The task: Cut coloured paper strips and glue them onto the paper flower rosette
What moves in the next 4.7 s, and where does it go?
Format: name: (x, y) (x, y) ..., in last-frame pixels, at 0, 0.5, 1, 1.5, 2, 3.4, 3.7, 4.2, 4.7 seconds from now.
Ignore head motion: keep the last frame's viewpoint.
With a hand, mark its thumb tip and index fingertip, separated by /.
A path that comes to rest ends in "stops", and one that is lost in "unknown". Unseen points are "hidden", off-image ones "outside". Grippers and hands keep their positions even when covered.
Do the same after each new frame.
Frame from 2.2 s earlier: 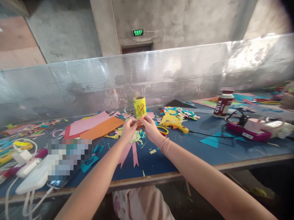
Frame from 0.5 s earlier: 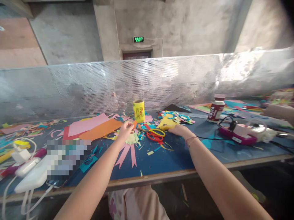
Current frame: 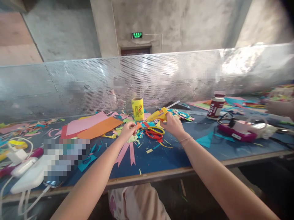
small orange paper strip: (139, 126) (139, 126) (139, 126) (139, 126) (133, 123) (140, 120) (140, 118) (140, 122) hidden
yellow hot glue gun: (158, 115) (156, 117) (155, 117) (156, 117) (164, 122) (167, 123) stops
green paper rosette with pink ribbons: (130, 139) (130, 139) (130, 139) (130, 139) (130, 139) (129, 139) (131, 136) (133, 132) (133, 132)
left hand: (139, 126)/(136, 128) (141, 127)/(137, 130) (140, 126)/(137, 129) (139, 126)/(136, 128) (134, 122)/(131, 124) (129, 134)/(124, 131) (131, 132)/(125, 124) (132, 128)/(127, 117) (131, 128)/(127, 118)
right hand: (161, 121)/(164, 118) (159, 122)/(161, 121) (160, 122)/(161, 121) (159, 123)/(161, 120) (161, 126)/(166, 121) (140, 119)/(142, 119) (142, 118)/(143, 118) (138, 120)/(140, 120) (136, 121)/(137, 121)

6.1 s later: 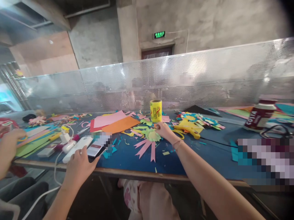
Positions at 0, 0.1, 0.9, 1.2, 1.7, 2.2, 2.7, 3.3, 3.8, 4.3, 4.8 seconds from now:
smartphone with charging cable: (98, 147) (98, 148) (100, 147) (102, 147) (101, 149) (101, 157) (102, 158) (106, 140) (111, 136) (109, 140) (108, 142)
left hand: (96, 155)/(86, 146) (97, 154)/(86, 145) (100, 152)/(90, 147) (102, 150)/(91, 148) (100, 155)/(95, 150) (100, 165)/(95, 161) (96, 170)/(94, 159) (105, 151)/(99, 143) (115, 146)/(103, 135) (108, 152)/(102, 139) (106, 148)/(100, 140)

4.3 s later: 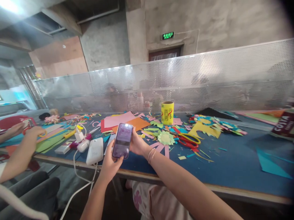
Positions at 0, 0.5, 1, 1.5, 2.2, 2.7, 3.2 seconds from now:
smartphone with charging cable: (123, 141) (122, 142) (123, 144) (124, 146) (125, 147) (123, 146) (121, 146)
left hand: (122, 153)/(116, 139) (120, 149)/(114, 140) (128, 157)/(113, 139) (126, 156)/(115, 142) (125, 157)/(119, 143) (125, 154)/(119, 142) (124, 154)/(118, 144)
right hand: (133, 127)/(119, 132) (131, 127)/(117, 134) (130, 129)/(121, 133) (128, 140)/(128, 133) (130, 139)/(129, 134) (127, 142)/(122, 140) unknown

